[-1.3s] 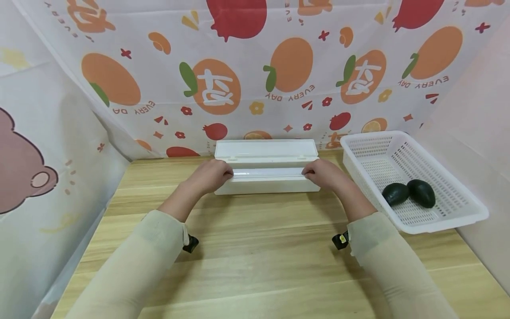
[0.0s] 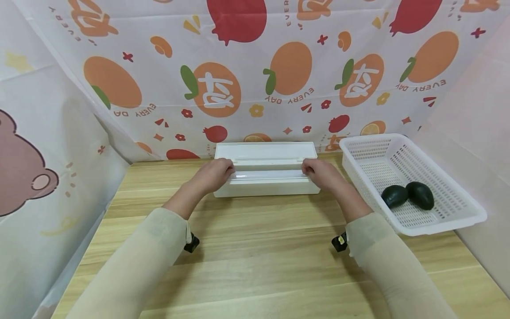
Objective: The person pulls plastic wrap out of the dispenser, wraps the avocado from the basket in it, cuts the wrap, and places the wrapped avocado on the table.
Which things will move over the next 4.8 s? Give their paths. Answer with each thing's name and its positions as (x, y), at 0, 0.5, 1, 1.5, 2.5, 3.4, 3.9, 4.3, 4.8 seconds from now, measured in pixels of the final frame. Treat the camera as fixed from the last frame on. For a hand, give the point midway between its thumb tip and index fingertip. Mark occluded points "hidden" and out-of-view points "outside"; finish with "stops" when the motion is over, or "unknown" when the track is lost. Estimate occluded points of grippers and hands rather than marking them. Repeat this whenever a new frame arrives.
clear plastic wrap sheet: (268, 175) (268, 174) (269, 172) (269, 172) (268, 170) (270, 169) (270, 167) (270, 163) (270, 160)
left hand: (220, 173) (221, 169) (218, 169) (219, 170) (214, 164) (215, 157) (212, 152) (212, 145) (210, 138)
right hand: (292, 171) (292, 171) (293, 167) (294, 167) (298, 163) (300, 158) (302, 153) (304, 148) (304, 139)

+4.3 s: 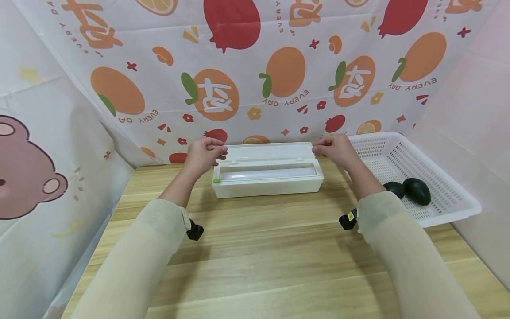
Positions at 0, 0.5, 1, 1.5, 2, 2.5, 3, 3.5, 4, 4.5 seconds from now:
clear plastic wrap sheet: (269, 163) (268, 160) (269, 157) (269, 152) (269, 148) (269, 143) (268, 138) (268, 134) (267, 129) (267, 123)
left hand: (212, 147) (210, 140) (210, 130) (208, 124) (206, 117) (205, 107) (203, 97) (201, 85) (199, 77) (195, 66)
right hand: (301, 148) (300, 139) (300, 129) (301, 122) (302, 115) (304, 106) (306, 94) (308, 85) (310, 77) (312, 64)

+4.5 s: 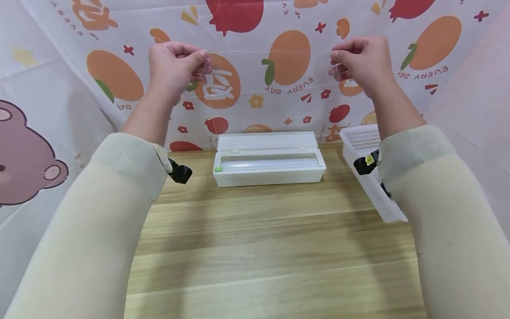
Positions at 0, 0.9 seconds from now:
left hand: (193, 51) (181, 32)
right hand: (318, 50) (318, 24)

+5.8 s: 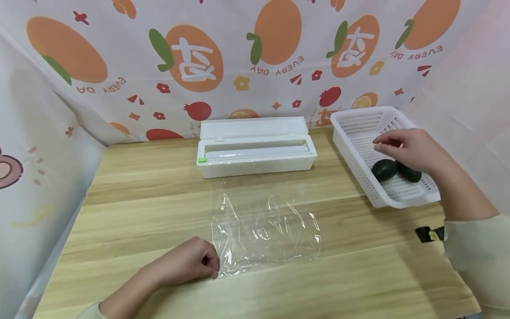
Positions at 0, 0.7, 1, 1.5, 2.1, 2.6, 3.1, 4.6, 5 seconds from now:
dark green avocado: (384, 169) (384, 169) (384, 169) (382, 166) (381, 153) (384, 148) (362, 153) (268, 225) (265, 229)
right hand: (362, 148) (375, 162) (376, 167) (371, 169) (369, 154) (368, 145) (345, 152) (252, 226) (249, 231)

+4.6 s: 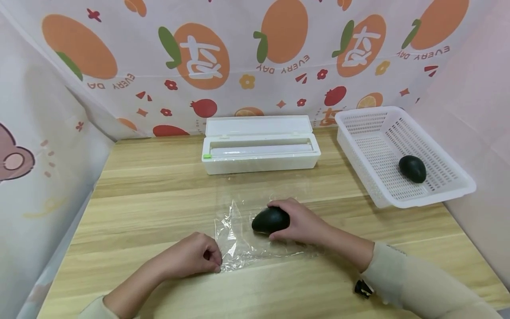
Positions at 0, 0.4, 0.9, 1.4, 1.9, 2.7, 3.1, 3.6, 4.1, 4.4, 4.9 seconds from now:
clear plastic wrap sheet: (263, 219) (262, 218) (262, 219) (263, 218) (264, 217) (265, 217) (266, 216) (266, 211) (266, 209) (265, 208) (265, 205)
left hand: (205, 272) (205, 273) (207, 270) (228, 258) (236, 265) (217, 264) (217, 261) (219, 249) (220, 244) (219, 238) (238, 223)
right hand: (255, 222) (253, 226) (251, 227) (254, 226) (255, 225) (291, 257) (295, 256) (299, 231) (260, 237) (259, 227) (254, 219)

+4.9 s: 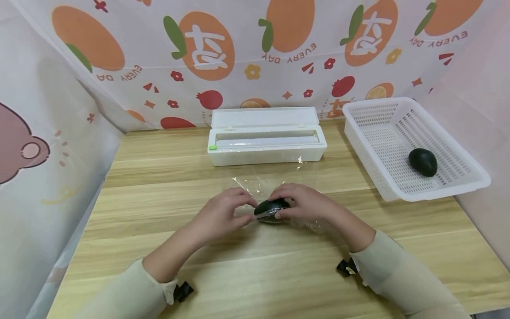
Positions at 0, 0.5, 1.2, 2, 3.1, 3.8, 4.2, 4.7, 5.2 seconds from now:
dark green avocado: (272, 211) (275, 208) (275, 206) (275, 203) (273, 197) (273, 196) (272, 196) (271, 194) (270, 191)
clear plastic wrap sheet: (269, 197) (271, 194) (272, 192) (271, 188) (269, 183) (270, 183) stops
left hand: (242, 214) (255, 209) (255, 204) (256, 203) (254, 196) (259, 197) (257, 195) (256, 194) (251, 191)
right hand: (258, 211) (267, 207) (278, 203) (262, 202) (264, 197) (266, 193) (265, 192) (259, 194) (260, 190)

